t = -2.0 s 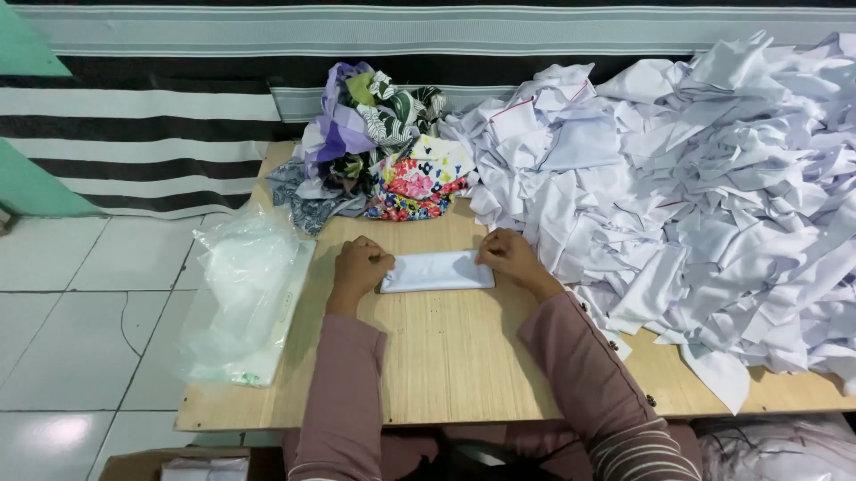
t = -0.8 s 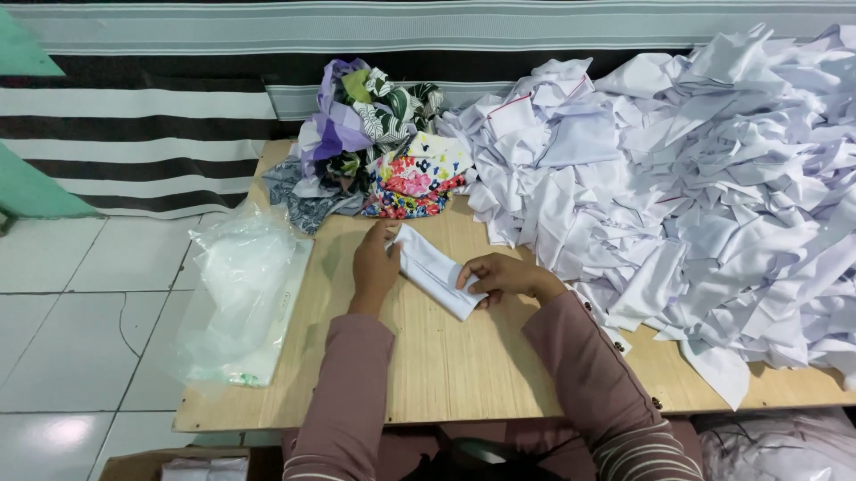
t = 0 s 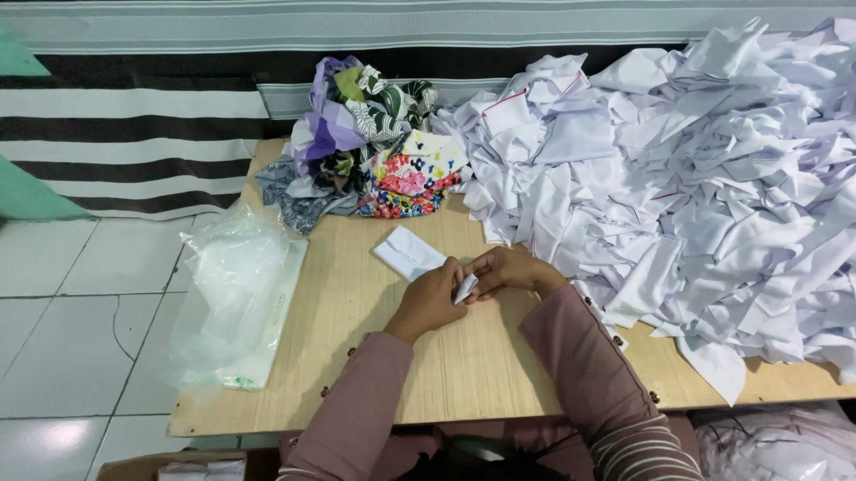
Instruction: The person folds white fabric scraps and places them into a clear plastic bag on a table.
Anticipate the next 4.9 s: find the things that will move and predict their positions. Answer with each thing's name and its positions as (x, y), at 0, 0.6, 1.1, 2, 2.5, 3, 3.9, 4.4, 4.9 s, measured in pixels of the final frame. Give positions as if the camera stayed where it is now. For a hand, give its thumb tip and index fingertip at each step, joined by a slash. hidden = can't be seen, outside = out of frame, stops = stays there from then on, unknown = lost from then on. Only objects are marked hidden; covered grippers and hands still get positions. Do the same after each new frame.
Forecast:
left hand: (463, 306)/(458, 282) (449, 290)/(439, 272) (429, 289)/(425, 266) (432, 280)/(431, 277) (422, 269)/(424, 264) (423, 265)/(424, 261) (434, 269)/(430, 278) (424, 292)/(422, 273) (417, 287)/(414, 277)
right hand: (475, 295)/(457, 280) (454, 267)/(458, 269) (450, 263)/(458, 269) (447, 264)/(448, 258) (455, 289)/(440, 269) (448, 278)/(439, 268) (440, 277)/(434, 267) (433, 270)/(434, 268) (437, 267)/(434, 254)

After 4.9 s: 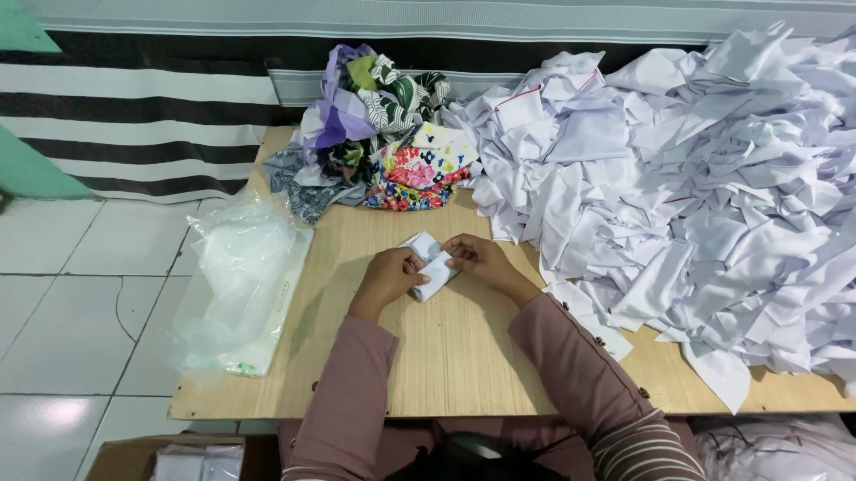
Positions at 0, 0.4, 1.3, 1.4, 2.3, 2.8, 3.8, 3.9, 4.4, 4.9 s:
left hand: (424, 282)/(421, 272) (424, 279)/(426, 257) (431, 298)/(424, 277) (430, 292)/(422, 276) (417, 257)/(410, 252) (408, 253)/(409, 255) (415, 265)/(406, 259) (410, 259)/(403, 256) (404, 251)/(389, 248) (412, 249)/(400, 249)
right hand: (445, 263)/(443, 249) (446, 264)/(442, 253) (450, 284)/(438, 258) (448, 283)/(438, 258) (443, 283)/(432, 269) (442, 279)/(431, 269) (435, 261)/(429, 241) (435, 259)/(432, 238) (437, 246)/(437, 230) (428, 243)/(441, 238)

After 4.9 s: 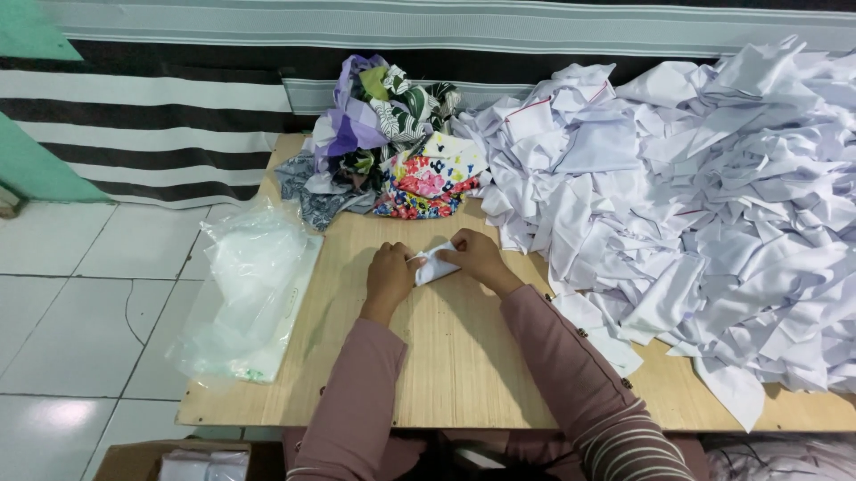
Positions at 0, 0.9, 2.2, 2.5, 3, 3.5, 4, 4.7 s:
folded white cloth: (435, 263) (441, 234) (425, 231) (435, 234) stops
small clear plastic bag: hidden hidden hidden hidden (239, 294) (238, 299) (319, 265) (423, 251)
left hand: (421, 258)/(409, 258) (423, 225)/(420, 216) (406, 296)/(397, 267) (269, 312)/(244, 286) (251, 319)/(246, 318) (236, 325)/(223, 334) (343, 321)/(220, 288) (366, 236)/(365, 215)
right hand: (438, 253)/(450, 247) (458, 228)/(458, 217) (424, 249)/(414, 222) (313, 271)/(286, 261) (253, 307)/(221, 256) (257, 271)/(235, 268) (357, 228)/(336, 212) (484, 274)/(473, 275)

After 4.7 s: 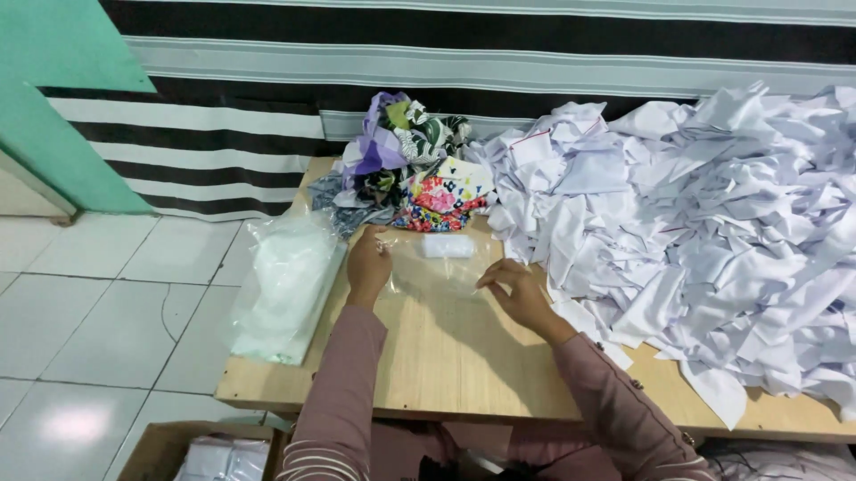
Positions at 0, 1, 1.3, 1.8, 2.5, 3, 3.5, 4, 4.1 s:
folded white cloth: (447, 247) (456, 250) (456, 252) (455, 253) (458, 253) (476, 247) (489, 238) (472, 254) (471, 256)
small clear plastic bag: (435, 265) (418, 278) (418, 278) (418, 278) (418, 278) (422, 282) (401, 271) (393, 268) (393, 267)
left hand: (384, 250)/(385, 231) (441, 245)/(435, 239) (441, 247)/(433, 234) (452, 250)/(438, 245) (455, 246)/(444, 227) (468, 257)/(455, 253) (452, 272)/(451, 274) (436, 248)/(435, 248) (437, 247)/(436, 248)
right hand: (489, 285)/(480, 285) (475, 245)/(477, 236) (463, 251)/(470, 241) (463, 255)/(468, 245) (460, 252)/(459, 227) (477, 246)/(476, 231) (494, 238)/(495, 224) (470, 252)/(470, 239) (469, 255)/(469, 243)

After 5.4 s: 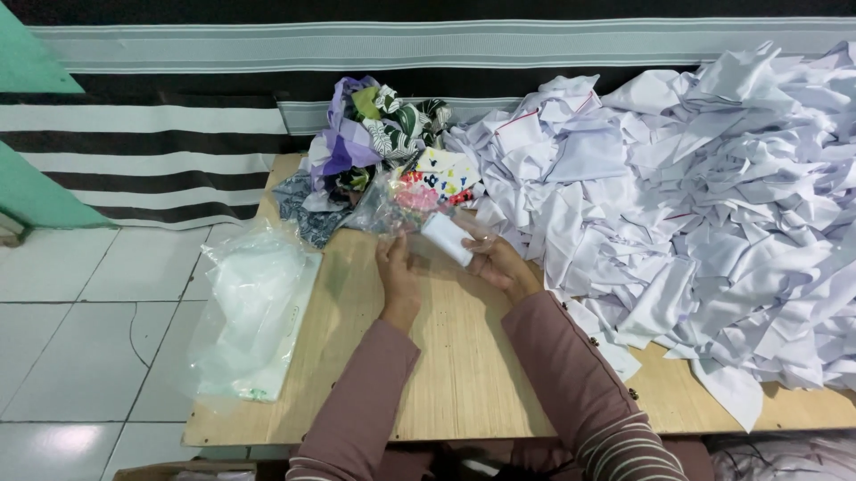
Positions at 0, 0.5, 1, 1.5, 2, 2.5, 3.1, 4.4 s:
folded white cloth: (448, 239) (431, 253) (423, 253) (414, 248) (404, 238) (386, 236) (371, 234) (448, 236)
small clear plastic bag: (415, 216) (408, 229) (410, 232) (411, 232) (418, 226) (403, 227) (390, 226) (437, 205)
left hand: (405, 218)/(387, 230) (405, 232)/(405, 228) (406, 232)/(408, 231) (414, 231)/(410, 230) (432, 230)/(428, 238) (419, 231)/(415, 237) (408, 229)/(397, 229) (450, 244)/(437, 232)
right hand: (462, 241)/(454, 218) (448, 259)/(432, 223) (436, 255)/(432, 226) (436, 255)/(440, 242) (441, 256)/(441, 245) (433, 254)/(424, 244) (433, 250)/(431, 248) (515, 198)/(482, 196)

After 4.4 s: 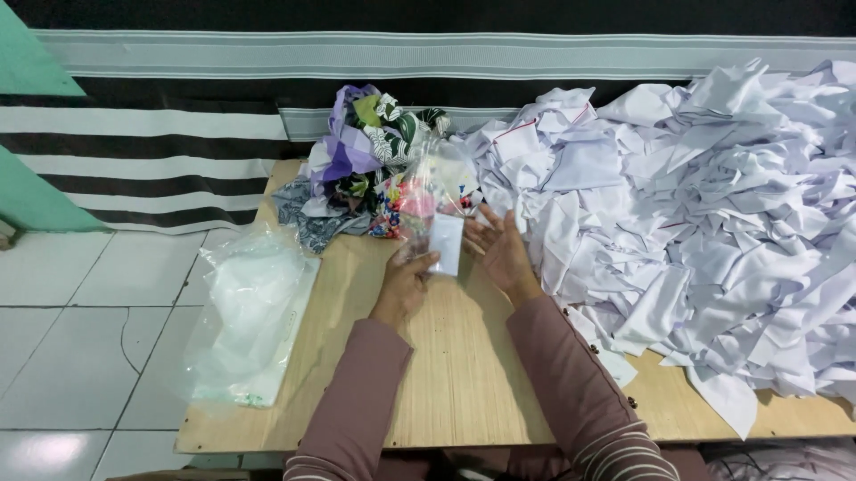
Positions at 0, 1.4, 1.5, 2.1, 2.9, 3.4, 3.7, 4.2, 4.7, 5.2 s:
folded white cloth: (445, 244) (442, 214) (440, 213) (442, 217) (467, 230) stops
small clear plastic bag: (435, 214) (439, 200) (439, 199) (443, 198) (462, 202) stops
loose white fabric scrap: (584, 166) (584, 166) (584, 166) (584, 166) (584, 166) (597, 169) (609, 184) (602, 184) (598, 200) (631, 199)
left hand: (447, 253)/(434, 241) (434, 253)/(438, 229) (434, 267)/(435, 232) (436, 258)/(436, 224) (583, 202)/(592, 191) (584, 187)/(584, 183) (588, 172)/(586, 172) (558, 149)/(556, 164) (623, 249)/(611, 246) (632, 211)/(611, 210)
right hand: (511, 208)/(479, 206) (441, 227)/(462, 196) (442, 226)/(449, 199) (441, 236)/(444, 208) (625, 204)/(624, 187) (622, 198)/(630, 201) (684, 205)/(667, 209) (680, 203)/(674, 205) (639, 217)/(644, 211) (683, 178)/(672, 175)

